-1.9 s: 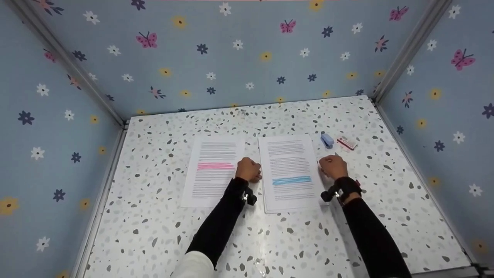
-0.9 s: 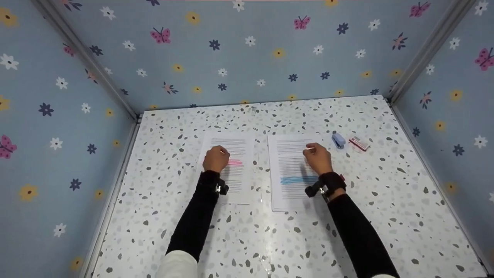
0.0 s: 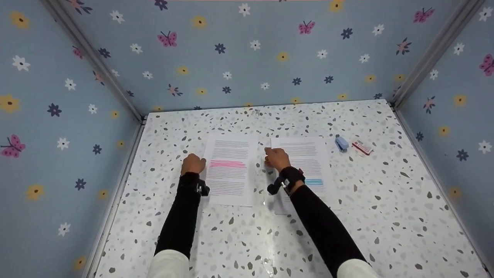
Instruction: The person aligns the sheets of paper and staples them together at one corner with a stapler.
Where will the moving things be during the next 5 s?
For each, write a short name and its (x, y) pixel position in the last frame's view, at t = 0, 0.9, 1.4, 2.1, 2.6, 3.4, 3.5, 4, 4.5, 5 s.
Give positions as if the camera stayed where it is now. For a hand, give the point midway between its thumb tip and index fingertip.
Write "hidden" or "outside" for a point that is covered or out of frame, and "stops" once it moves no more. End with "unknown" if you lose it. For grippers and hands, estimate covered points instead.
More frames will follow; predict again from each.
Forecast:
printed paper with pink highlight: (228, 169) (229, 170) (229, 171) (230, 163) (240, 154) (257, 142) (258, 141) (270, 141) (284, 146) (293, 151)
left hand: (196, 158) (198, 159) (199, 162) (201, 159) (211, 149) (227, 138) (227, 138) (234, 137) (249, 142) (260, 146)
right hand: (261, 148) (253, 156) (248, 161) (253, 152) (263, 144) (278, 133) (279, 132) (292, 131) (304, 136) (312, 140)

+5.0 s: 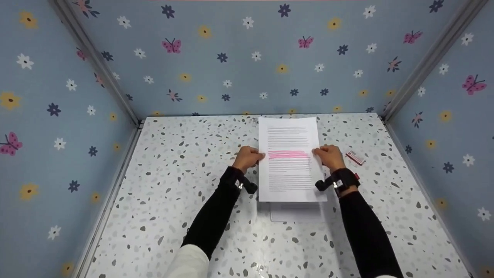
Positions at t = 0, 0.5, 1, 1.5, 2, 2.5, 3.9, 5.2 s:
printed paper with pink highlight: (290, 158) (296, 167) (299, 173) (300, 176) (299, 177) (299, 178) stops
left hand: (258, 153) (266, 161) (268, 166) (269, 169) (268, 169) (267, 171) (262, 169) (263, 167)
right hand: (308, 149) (314, 156) (315, 162) (319, 168) (317, 165) (319, 169) (324, 164) (321, 167)

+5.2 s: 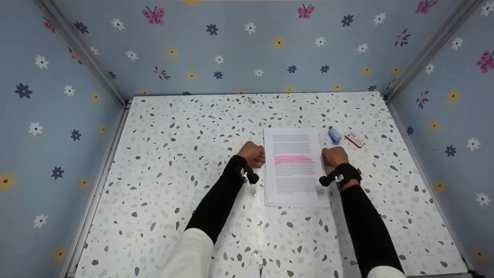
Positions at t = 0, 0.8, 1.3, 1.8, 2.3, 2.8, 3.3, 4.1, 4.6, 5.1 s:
printed paper with pink highlight: (294, 165) (293, 164) (290, 156) (276, 155) (274, 155) (272, 152) (269, 130) (266, 130) (265, 131) (264, 145)
left hand: (258, 150) (258, 151) (254, 140) (250, 142) (247, 140) (245, 139) (238, 119) (237, 121) (237, 121) (237, 135)
right hand: (318, 150) (312, 149) (306, 143) (294, 143) (291, 145) (288, 145) (286, 125) (281, 127) (281, 125) (279, 137)

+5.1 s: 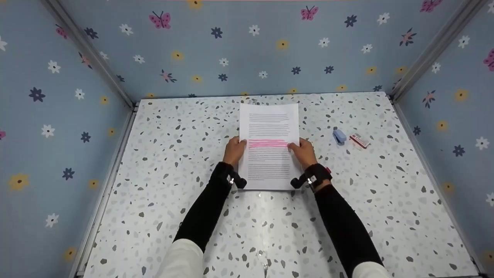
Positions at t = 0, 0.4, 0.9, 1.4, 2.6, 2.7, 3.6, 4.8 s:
printed paper with pink highlight: (269, 146) (269, 158) (270, 159) (268, 163) (267, 164) (267, 164) (268, 165) (269, 180)
left hand: (241, 137) (238, 149) (237, 150) (235, 154) (241, 118) (248, 117) (262, 122) (264, 137)
right hand: (283, 138) (282, 149) (283, 151) (286, 151) (285, 150) (284, 150) (285, 152) (330, 125)

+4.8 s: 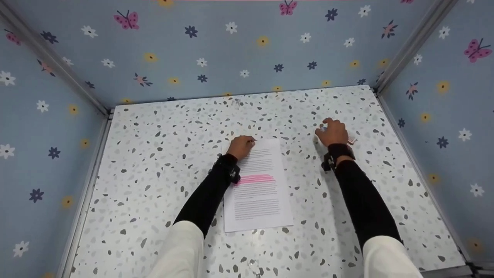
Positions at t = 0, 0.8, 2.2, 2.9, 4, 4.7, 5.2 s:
small blue stapler: (323, 129) (318, 131) (298, 151) (296, 154) (290, 149) (283, 149) (280, 149)
right hand: (316, 123) (312, 126) (298, 129) (291, 150) (284, 149) (278, 148) (275, 148)

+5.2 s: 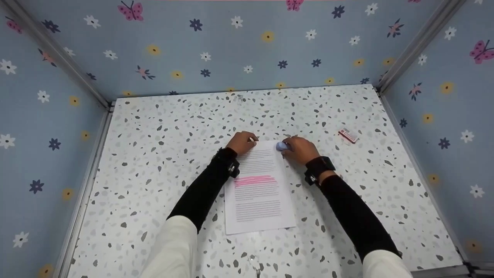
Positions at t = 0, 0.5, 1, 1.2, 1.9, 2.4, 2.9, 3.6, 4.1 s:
left hand: (251, 139) (252, 138) (252, 138) (252, 138) (248, 138) (236, 138) stops

